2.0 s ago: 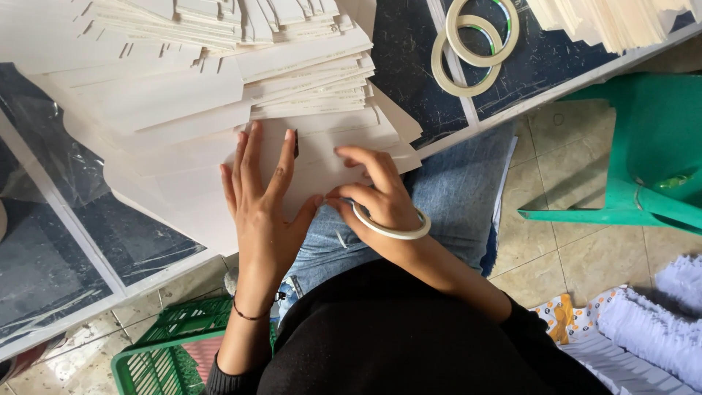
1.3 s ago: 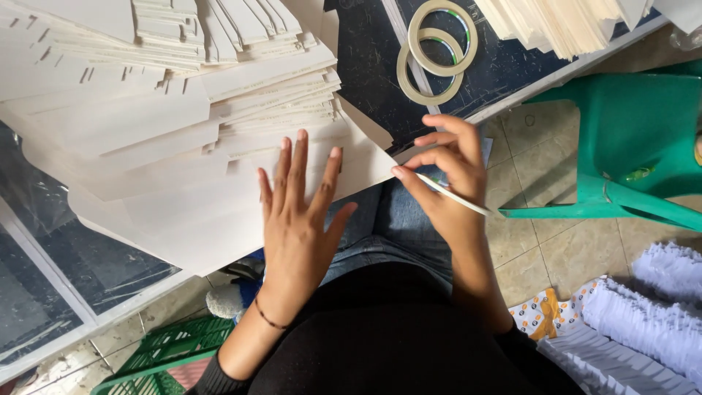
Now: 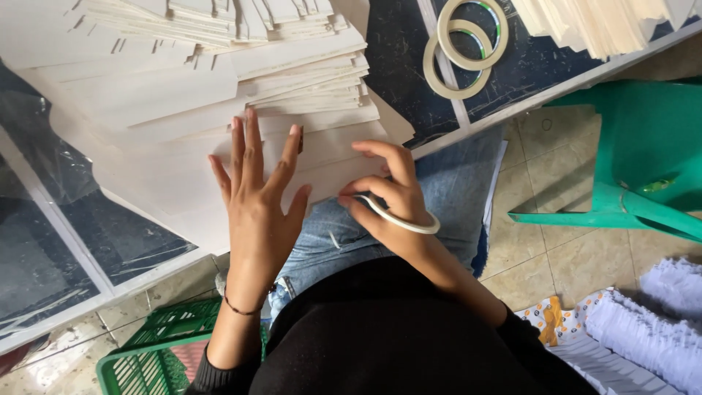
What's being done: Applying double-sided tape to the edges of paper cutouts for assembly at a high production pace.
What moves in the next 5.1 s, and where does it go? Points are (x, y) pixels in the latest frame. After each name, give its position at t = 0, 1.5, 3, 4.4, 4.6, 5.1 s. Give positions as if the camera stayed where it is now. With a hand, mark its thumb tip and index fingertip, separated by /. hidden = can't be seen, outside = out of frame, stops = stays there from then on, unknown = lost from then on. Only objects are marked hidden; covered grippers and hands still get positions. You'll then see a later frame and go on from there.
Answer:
thin roll of double-sided tape: (401, 214) (481, 191) (411, 213) (453, 183) (445, 202) (390, 218)
left hand: (301, 184)/(299, 129) (269, 191)/(316, 130) (305, 197)/(288, 137) (358, 173)/(383, 146) (378, 165)/(395, 138) (300, 195)/(290, 137)
right hand: (339, 197)/(346, 197) (418, 151)/(430, 156) (348, 194)/(356, 175) (404, 146)/(408, 136) (395, 161)/(401, 159) (325, 201)/(329, 197)

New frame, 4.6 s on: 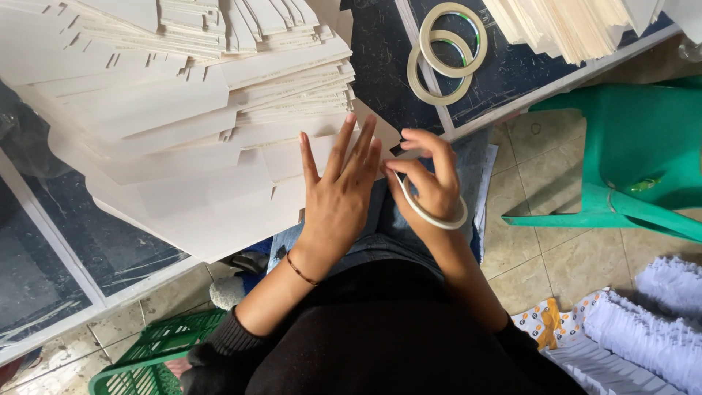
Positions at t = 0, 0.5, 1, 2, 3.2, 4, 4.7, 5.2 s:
thin roll of double-sided tape: (431, 203) (378, 220) (435, 197) (437, 178) (374, 224) (366, 225) (448, 187) (468, 189)
small dark cutter blade: hidden (281, 151) (282, 156) hidden (279, 155) (274, 153) (327, 141) (301, 158)
left hand: (366, 169)/(381, 143) (291, 200)/(279, 144) (300, 204)/(279, 148) (241, 169)/(272, 115) (298, 200)/(276, 145) (298, 203)/(271, 144) (330, 185)/(323, 130) (266, 207)/(300, 151)
right hand: (381, 165)/(387, 163) (315, 206)/(318, 201) (377, 177)/(389, 173) (386, 149)/(393, 150) (324, 192)/(322, 185) (308, 199)/(311, 200) (400, 163)/(411, 167) (407, 151)/(424, 157)

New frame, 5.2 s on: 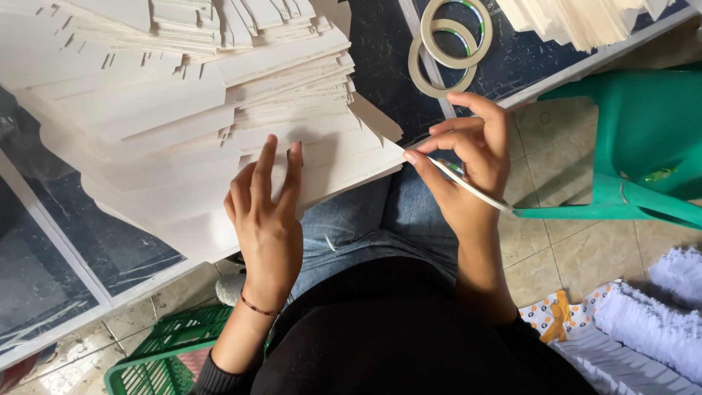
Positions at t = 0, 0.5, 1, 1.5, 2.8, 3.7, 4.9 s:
thin roll of double-sided tape: (469, 185) (444, 177) (437, 155) (426, 173) (444, 160) (443, 199) (453, 177)
small dark cutter blade: (298, 156) hidden hidden hidden (243, 122) hidden (324, 142)
fanned stack of white paper cutouts: (214, 140) (212, 138) (202, 123) (212, 137) stops
left hand: (265, 206)/(297, 148) (272, 166)/(304, 132) (215, 112)/(260, 67) (346, 150)/(366, 124) (272, 178)/(235, 112) (358, 168)/(381, 142) (331, 191)/(322, 133)
right hand: (405, 147)/(423, 153) (388, 144)/(398, 148) (377, 116)/(389, 120) (375, 135)/(380, 135) (388, 137)/(399, 141) (394, 164)/(396, 164) (403, 156)/(415, 158)

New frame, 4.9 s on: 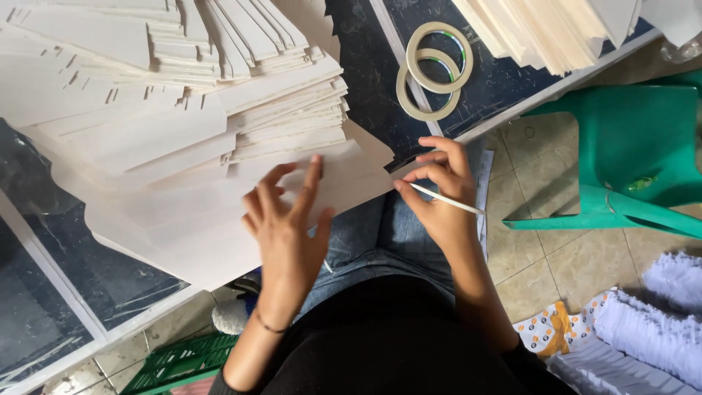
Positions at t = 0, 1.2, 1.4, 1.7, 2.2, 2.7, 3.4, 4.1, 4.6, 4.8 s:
thin roll of double-sided tape: (445, 199) (431, 224) (414, 222) (370, 228) (448, 201) (461, 209) (427, 199) (362, 237) (446, 200) (446, 199)
small dark cutter blade: (320, 169) hidden hidden (276, 182) (273, 185) hidden hidden (269, 183) (278, 180) (321, 165)
left hand: (329, 216)/(319, 161) (352, 198)/(370, 170) (290, 205)/(300, 163) (287, 223)/(272, 175) (295, 230)/(266, 178) (333, 218)/(336, 177) (324, 203)/(342, 174) (283, 227)/(264, 177) (296, 226)/(275, 172) (331, 212)/(320, 159)
right hand: (396, 180)/(408, 181) (384, 191)/(387, 191) (355, 204)/(359, 201) (311, 226)/(313, 222) (395, 181)/(405, 183) (403, 182)/(413, 185) (377, 174)/(383, 170) (303, 227)/(306, 225) (396, 178)/(408, 182) (396, 177)/(407, 180)

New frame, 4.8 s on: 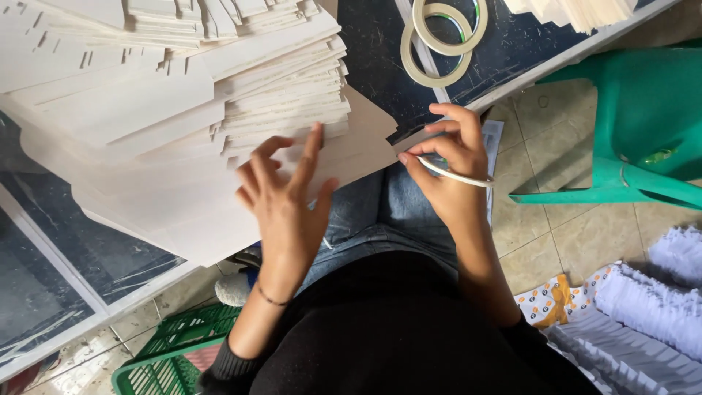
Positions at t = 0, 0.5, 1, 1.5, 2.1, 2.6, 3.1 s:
thin roll of double-sided tape: (454, 173) (453, 176) (434, 185) (380, 214) (445, 177) (458, 176) (433, 171)
small dark cutter blade: (320, 137) (302, 141) (283, 146) (263, 150) (267, 156) hidden hidden
left hand: (332, 187)/(319, 130) (245, 194)/(274, 146) (337, 176)/(366, 148) (273, 200)/(257, 143) (291, 204)/(262, 147) (307, 191)/(337, 146) (226, 163)/(255, 114)
right hand: (401, 150)/(413, 153) (390, 148)/(409, 155) (383, 154)/(387, 154) (319, 201)/(321, 199) (392, 152)/(408, 153) (399, 147)/(420, 155) (380, 142)/(388, 144)

